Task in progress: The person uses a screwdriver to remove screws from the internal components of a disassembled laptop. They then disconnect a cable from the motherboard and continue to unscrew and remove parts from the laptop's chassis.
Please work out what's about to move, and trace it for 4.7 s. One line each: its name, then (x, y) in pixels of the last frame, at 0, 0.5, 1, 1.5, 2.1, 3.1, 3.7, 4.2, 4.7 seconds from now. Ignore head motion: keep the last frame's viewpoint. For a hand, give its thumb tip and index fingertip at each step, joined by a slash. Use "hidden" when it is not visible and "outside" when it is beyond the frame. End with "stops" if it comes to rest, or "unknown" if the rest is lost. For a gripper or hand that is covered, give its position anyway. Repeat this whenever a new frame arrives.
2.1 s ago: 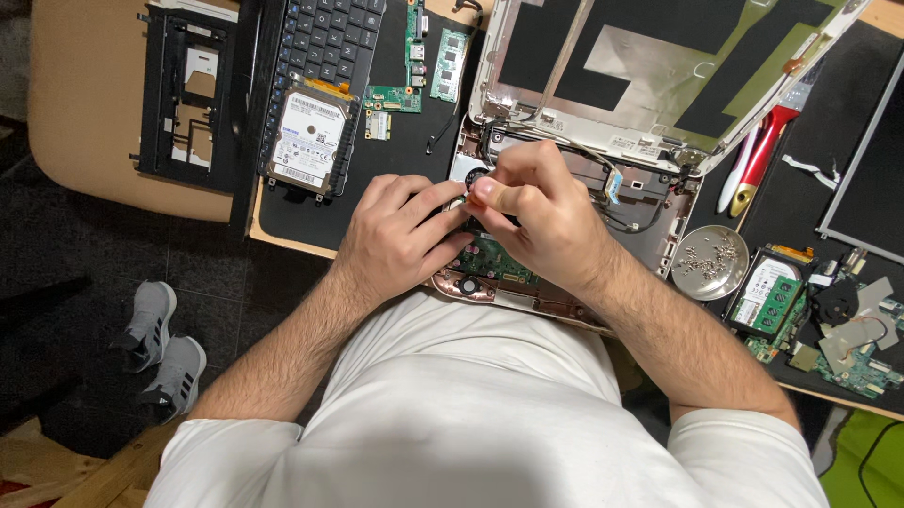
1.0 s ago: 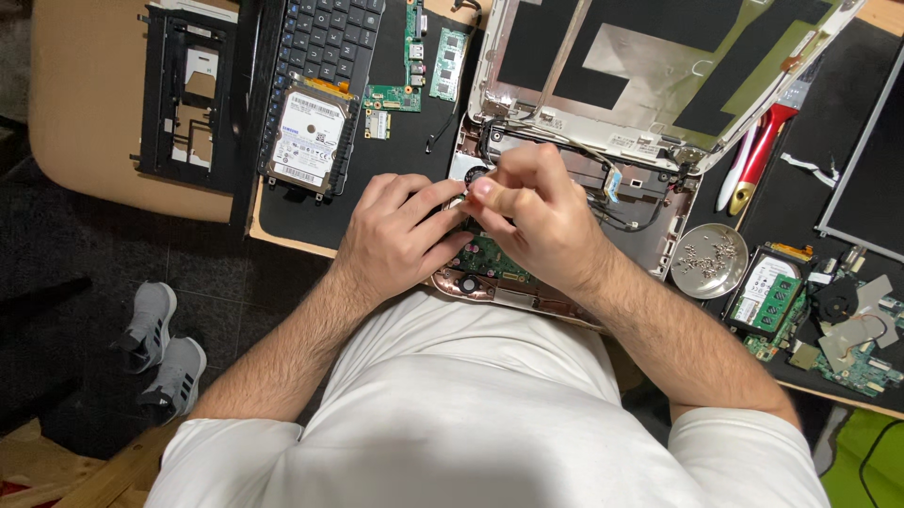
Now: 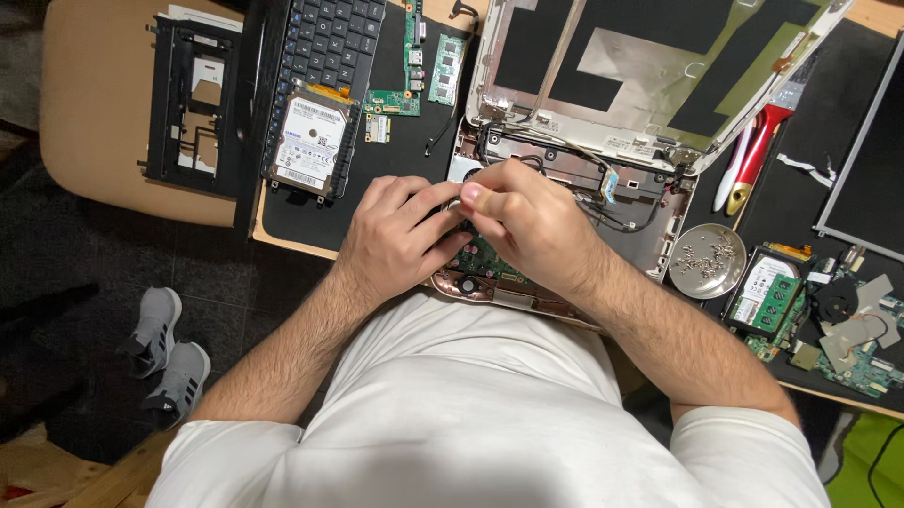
red and orange screwdriver: (468, 202) (563, 239) (601, 272) (722, 313) (809, 298) (804, 281) (807, 290) (817, 283) (688, 244)
left hand: (472, 229)/(466, 209) (492, 282)/(480, 202) (508, 302)/(498, 199) (505, 290)/(504, 190) (500, 285)/(499, 193) (504, 273)/(502, 196) (506, 272)/(500, 202) (505, 267)/(501, 200) (576, 260)/(568, 234)
right hand: (471, 198)/(471, 193) (540, 251)/(597, 225) (584, 288)/(648, 264) (696, 316)/(778, 315) (780, 289)/(871, 317) (779, 273)/(845, 302) (780, 283)/(858, 315) (796, 275)/(884, 301) (679, 249)/(748, 236)

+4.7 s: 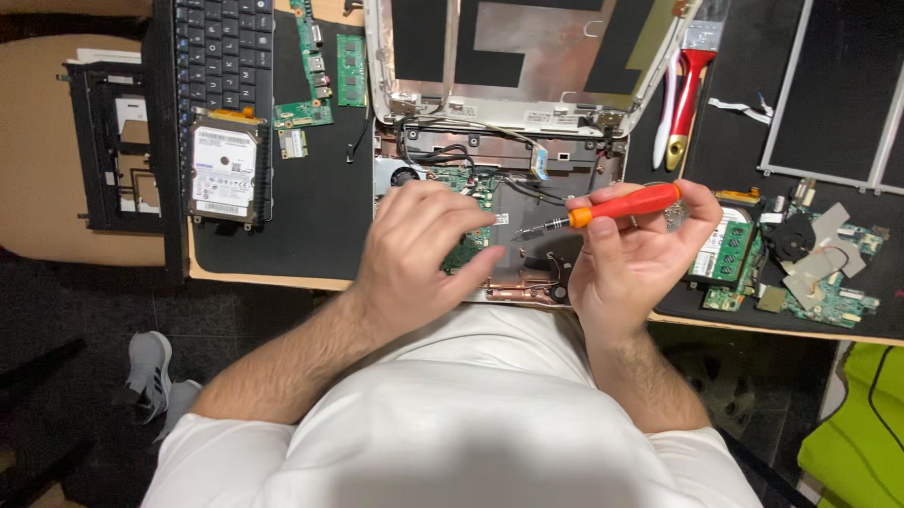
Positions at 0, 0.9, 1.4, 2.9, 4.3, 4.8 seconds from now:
red and orange screwdriver: (614, 209) (603, 224) (606, 229) (540, 204) (389, 126) (372, 135)
left hand: (502, 245)/(488, 221) (505, 240)/(498, 239) (504, 239)/(500, 239) (404, 212)/(388, 203) (419, 238)/(387, 185) (425, 237)/(387, 186)
right hand: (604, 217)/(674, 191) (580, 234)/(664, 217) (580, 243)/(666, 224) (516, 216)/(589, 194) (393, 144)/(399, 106) (379, 140)/(365, 108)

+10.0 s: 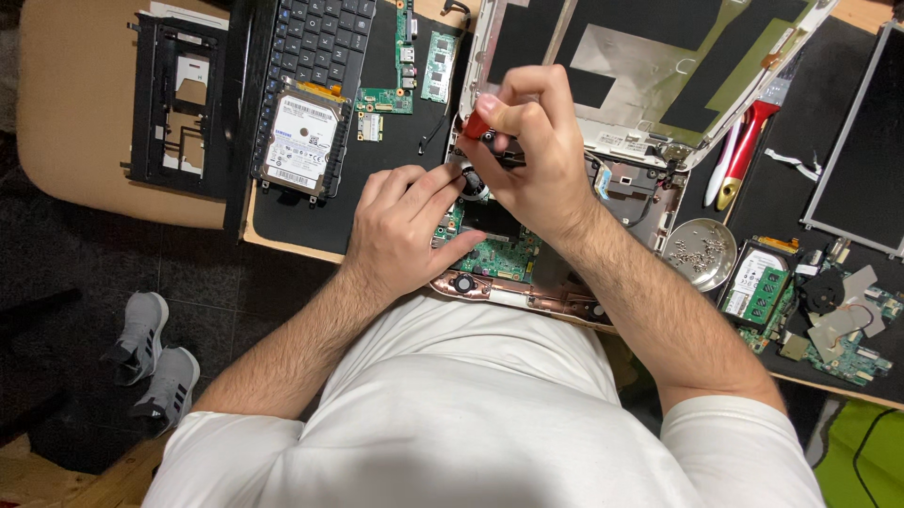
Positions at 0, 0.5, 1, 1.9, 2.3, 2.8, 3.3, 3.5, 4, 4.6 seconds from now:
red and orange screwdriver: (475, 126) (469, 124) (478, 129) (476, 130) (477, 127) (518, 100) (592, 171) (585, 177) (577, 188) (572, 190)
left hand: (486, 231)/(460, 184) (487, 231)/(459, 186) (487, 232)/(459, 187) (486, 230)/(457, 190) (485, 230)/(459, 183) (480, 228)/(457, 195) (497, 180)/(493, 172) (503, 178)/(499, 174) (499, 173)/(495, 171) (504, 155)/(494, 168)
right hand: (469, 128)/(485, 108) (473, 128)/(477, 116) (467, 131)/(489, 110) (464, 139)/(490, 120) (466, 138)/(488, 115) (492, 123)/(545, 64) (570, 191)/(632, 152) (564, 201)/(622, 158) (557, 211)/(614, 170) (555, 212)/(607, 171)

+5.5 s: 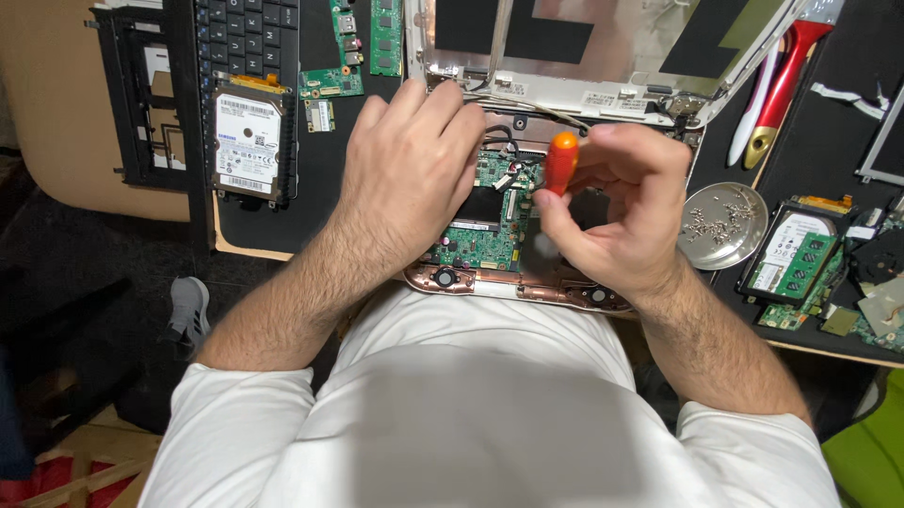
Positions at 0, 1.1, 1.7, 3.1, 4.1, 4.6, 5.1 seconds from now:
red and orange screwdriver: (559, 165) (544, 190) (559, 182) (526, 201) (523, 227) (513, 195) (519, 200)
black cable with white connector: (499, 133) (493, 146) (495, 153) (493, 164) (468, 162) (467, 150) (465, 155)
left hand: (467, 146)/(463, 137) (486, 172)/(476, 169) (483, 144)/(476, 146) (502, 169)/(472, 172) (469, 171)/(456, 171) (450, 151)/(441, 147) (441, 140)/(432, 144)
right hand: (539, 191)/(602, 140) (541, 183)/(530, 167) (569, 187)/(551, 179) (534, 197)/(509, 177) (511, 183)/(491, 175) (500, 150)/(497, 152) (492, 179)/(504, 153)

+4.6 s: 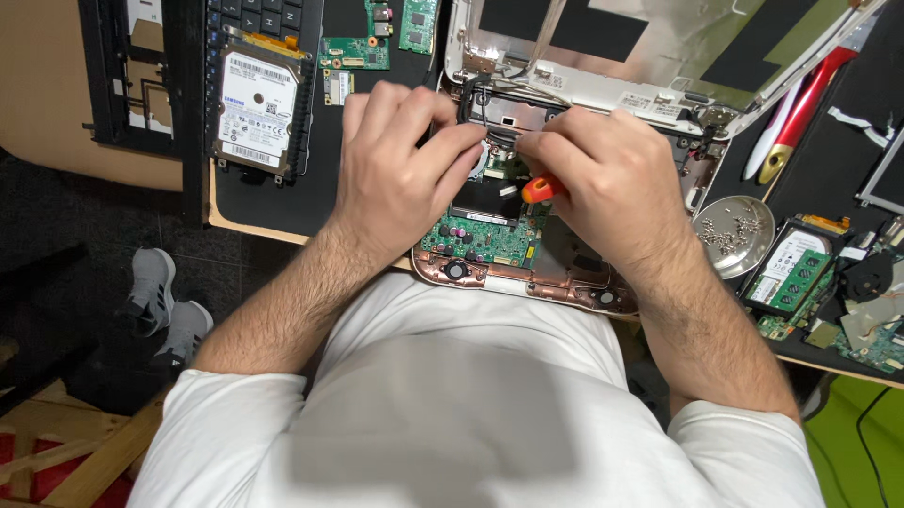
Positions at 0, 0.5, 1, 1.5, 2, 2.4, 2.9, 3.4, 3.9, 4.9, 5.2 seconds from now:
red and orange screwdriver: (541, 189) (548, 195) (512, 201) (524, 180) (539, 182) (535, 185) (537, 169) (543, 169) (524, 176) (523, 182) (515, 185)
black cable with white connector: (499, 138) (498, 143) (484, 151) (486, 139) (490, 148) (477, 145) (478, 143) (482, 142) (485, 136) (491, 136) (480, 132)
left hand: (483, 137)/(476, 133) (475, 125)/(467, 128) (470, 130)/(457, 127) (466, 126)/(459, 126) (481, 127)/(467, 120) (494, 180)/(473, 165) (494, 175)/(483, 175) (502, 169)/(492, 170) (505, 162)/(495, 153) (488, 163)/(470, 159) (479, 172)/(468, 174)
right hand: (532, 141)/(529, 143) (521, 170)/(539, 145) (514, 175)/(502, 172) (542, 146)/(522, 150) (533, 164)/(515, 160) (529, 167)/(511, 175) (538, 159)/(524, 153) (541, 155)/(526, 157) (514, 148)/(516, 151) stops

